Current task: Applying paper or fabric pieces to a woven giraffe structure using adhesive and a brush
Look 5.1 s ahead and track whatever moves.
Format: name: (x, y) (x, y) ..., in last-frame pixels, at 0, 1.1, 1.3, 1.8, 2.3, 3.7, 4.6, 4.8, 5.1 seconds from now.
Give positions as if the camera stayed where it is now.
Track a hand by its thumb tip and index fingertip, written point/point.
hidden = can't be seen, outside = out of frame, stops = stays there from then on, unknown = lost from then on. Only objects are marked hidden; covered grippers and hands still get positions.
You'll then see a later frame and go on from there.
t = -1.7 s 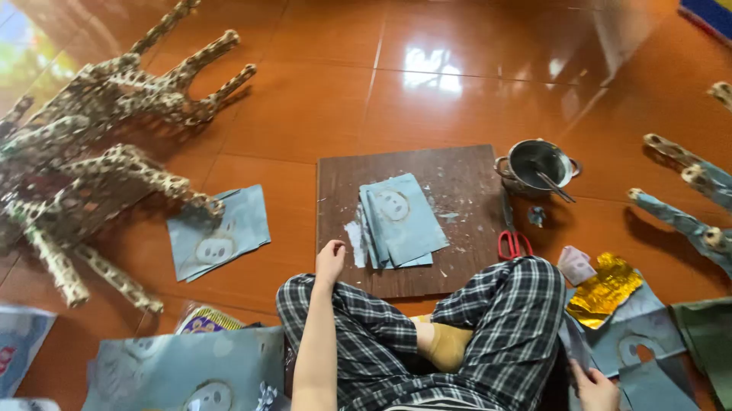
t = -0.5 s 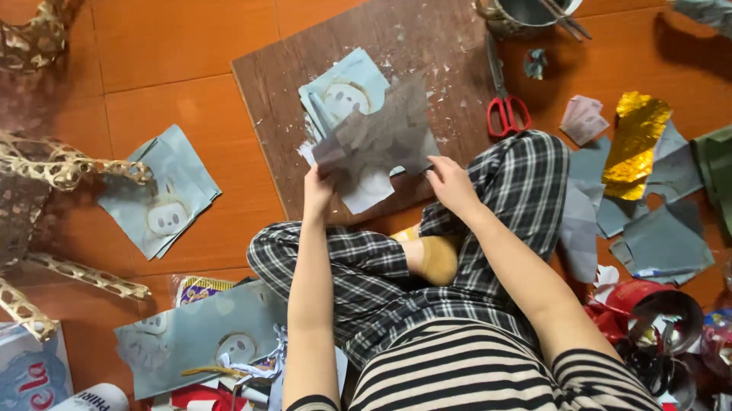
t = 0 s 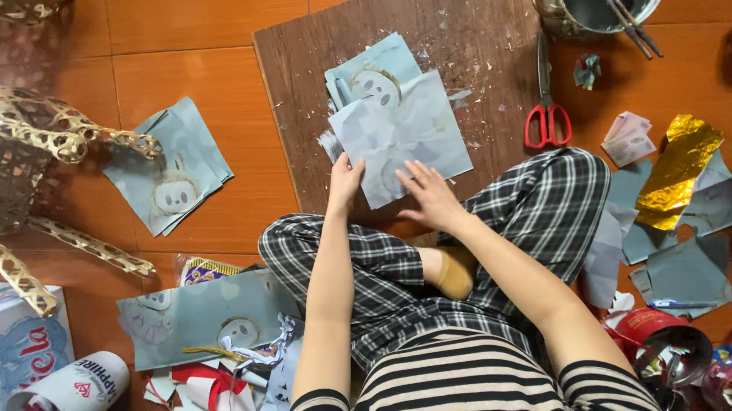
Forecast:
notched pale blue paper sheet: (400, 137) (419, 111) (431, 113) (455, 114) (419, 112) (398, 108) (396, 109) (391, 115) (396, 110)
chopstick-like glue brush: (633, 27) (633, 27) outside outside (602, 74) (437, 87) (431, 107) (434, 97) (453, 93)
left hand: (364, 159)/(360, 156) (379, 147)/(376, 143) (385, 149)/(387, 143) (383, 130)/(387, 127) (363, 140)/(363, 131) (392, 164)/(381, 145) (388, 164)/(377, 143) (384, 165)/(373, 144) (384, 159)/(373, 139)
right hand: (400, 215)/(396, 170) (557, 55)/(563, 37) (657, 16)/(665, 6) (609, 48)/(609, 51) (582, 101)/(573, 94) (454, 127)/(455, 106) (454, 140)/(454, 114) (460, 128)/(456, 101) (461, 169)/(461, 147)

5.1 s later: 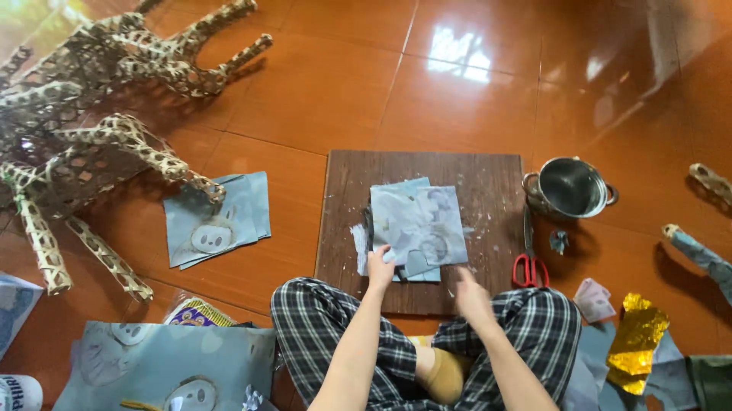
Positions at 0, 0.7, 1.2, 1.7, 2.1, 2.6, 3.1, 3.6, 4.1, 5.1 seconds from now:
notched pale blue paper sheet: (417, 224) (411, 226) stops
chopstick-like glue brush: (464, 216) (493, 217) (516, 218) (532, 219) (534, 219) (535, 219) (534, 220) (537, 215) (535, 216) (379, 214)
left hand: (398, 259)/(393, 241) (387, 259)/(385, 246) (373, 247)/(354, 234) (372, 246)/(364, 245) (374, 245)/(374, 246) (377, 249)/(377, 246) (377, 246)/(375, 242) (376, 244)/(375, 241) (369, 232)/(368, 233) (370, 245)/(370, 244)
right hand: (462, 280)/(463, 264) (544, 219)/(547, 222) (521, 238)/(514, 233) (528, 241)/(523, 236) (529, 243)/(523, 238) (529, 243)/(522, 238) (529, 241)/(523, 236) (530, 240)/(525, 235) (530, 242)/(524, 236) (409, 243)/(399, 221)

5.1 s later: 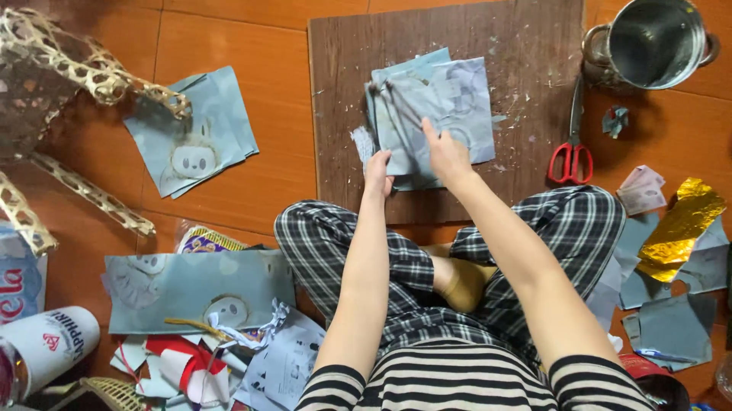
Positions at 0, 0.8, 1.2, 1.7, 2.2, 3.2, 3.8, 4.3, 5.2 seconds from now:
notched pale blue paper sheet: (435, 116) (429, 114) (431, 112) (430, 116) (427, 113) (428, 121) (426, 114) (427, 120) (421, 110)
chopstick-like glue brush: (400, 112) (439, 134) (410, 116) (417, 115) (424, 115) (481, 181) (475, 151) (484, 105) (638, 79)
left hand: (390, 147)/(390, 145) (381, 145)/(383, 146) (382, 144)/(382, 146) (380, 145)/(381, 145) (376, 143)/(377, 143) (380, 150)/(386, 148) (378, 143)/(381, 143) (384, 150)/(385, 147) (420, 107)/(429, 96)
right hand: (439, 147)/(426, 119) (446, 173)/(443, 167) (429, 146)/(429, 133) (494, 165)/(490, 143) (453, 151)/(444, 131) (493, 226)/(492, 206) (486, 185)/(478, 183) (490, 133)/(481, 131) (473, 158)/(427, 156)

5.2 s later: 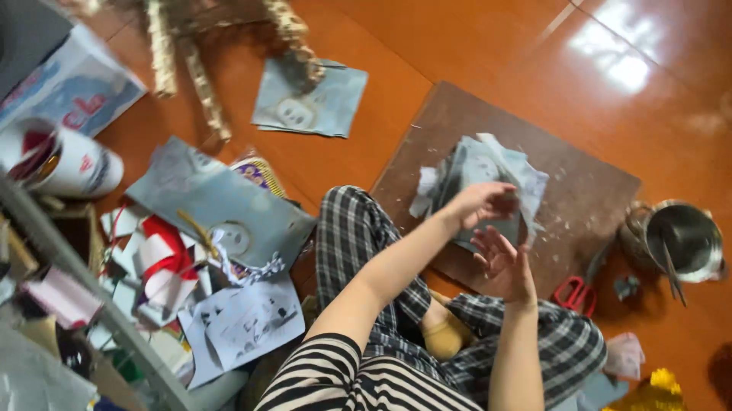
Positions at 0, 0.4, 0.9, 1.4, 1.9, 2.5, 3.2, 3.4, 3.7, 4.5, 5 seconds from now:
notched pale blue paper sheet: (512, 183) (538, 177) (538, 177) (538, 177) (530, 183) (517, 177) (511, 251) (516, 246) (531, 256) (614, 308) (641, 258)
bare woven bamboo giraffe frame: (223, 17) (223, 17) (223, 17) (223, 17) (223, 17) (223, 17) (238, 10) (239, 14) (239, 50) (353, 91) (462, 174)
left hand: (503, 188)/(514, 185) (457, 193)/(462, 195) (460, 202)/(464, 205) (464, 205)/(465, 204) (468, 210)/(464, 205) (503, 203)/(497, 197) (188, 88)/(175, 103) (176, 78)/(164, 82) (114, 44)/(102, 35) (254, 97)/(259, 84) (347, 201)/(355, 145)
right hand: (527, 245)/(488, 225) (536, 235)/(502, 224) (534, 225)/(537, 229) (504, 219)/(509, 219) (467, 237)/(464, 234) (544, 240)/(517, 207) (566, 254)/(543, 233) (566, 249)/(543, 230) (575, 259)/(557, 237) (638, 313)/(621, 278) (550, 250)/(547, 241)

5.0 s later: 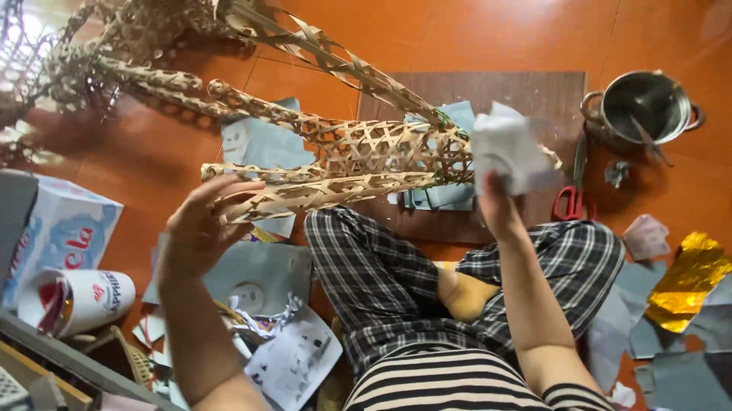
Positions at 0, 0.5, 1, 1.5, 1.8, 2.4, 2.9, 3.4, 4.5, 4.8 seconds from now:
notched pale blue paper sheet: (509, 148) (480, 140) (423, 151) (430, 164) (442, 170) (438, 165) (443, 161) (452, 153) (441, 155) (451, 159)
bare woven bamboo giraffe frame: (389, 148) (390, 142) (389, 136) (394, 150) (395, 156) (395, 157) (386, 159) (360, 180) stops
left hand: (254, 227)/(231, 180) (394, 187)/(382, 159) (374, 151)/(377, 138) (383, 149)/(379, 157) (386, 155)/(384, 151) (385, 152)/(378, 144) (393, 201)/(366, 173) (434, 170)/(434, 146) (435, 153)/(438, 141) (442, 145)/(450, 141)
right hand: (481, 175)/(483, 168) (444, 147)/(454, 148) (421, 211)/(399, 160) (487, 139)/(479, 132) (490, 117)/(486, 128) (434, 185)/(437, 153) (428, 193)/(432, 151) (444, 188)/(436, 149) (443, 185)/(441, 142) (451, 183)/(448, 143)

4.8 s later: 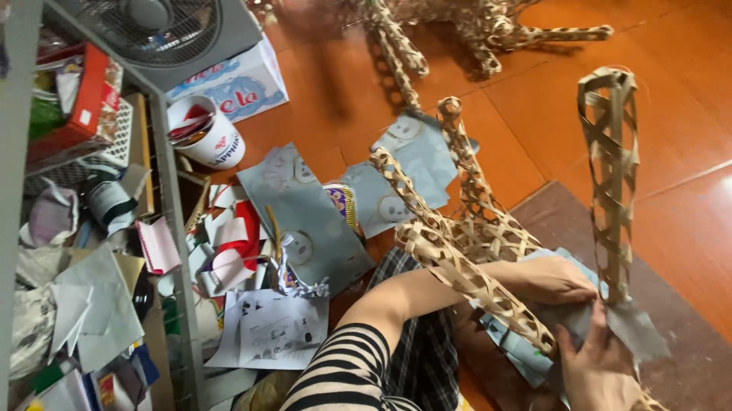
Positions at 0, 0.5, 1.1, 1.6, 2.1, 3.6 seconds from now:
notched pale blue paper sheet: (583, 314) (584, 317) (589, 304) (582, 289) (584, 291) (544, 328)
bare woven bamboo giraffe frame: (503, 249) (498, 243) (505, 262) (519, 255) (514, 254) (501, 259)
left hand: (589, 296)/(596, 299) (588, 289)/(584, 292) (531, 257)/(543, 250) (524, 320)/(569, 296) (542, 328)/(556, 308) (561, 313)/(592, 298)
right hand: (561, 330)/(601, 301) (556, 334)/(597, 306) (625, 309)/(683, 301) (630, 296)/(683, 287) (628, 292)/(661, 282) (581, 335)/(643, 327)

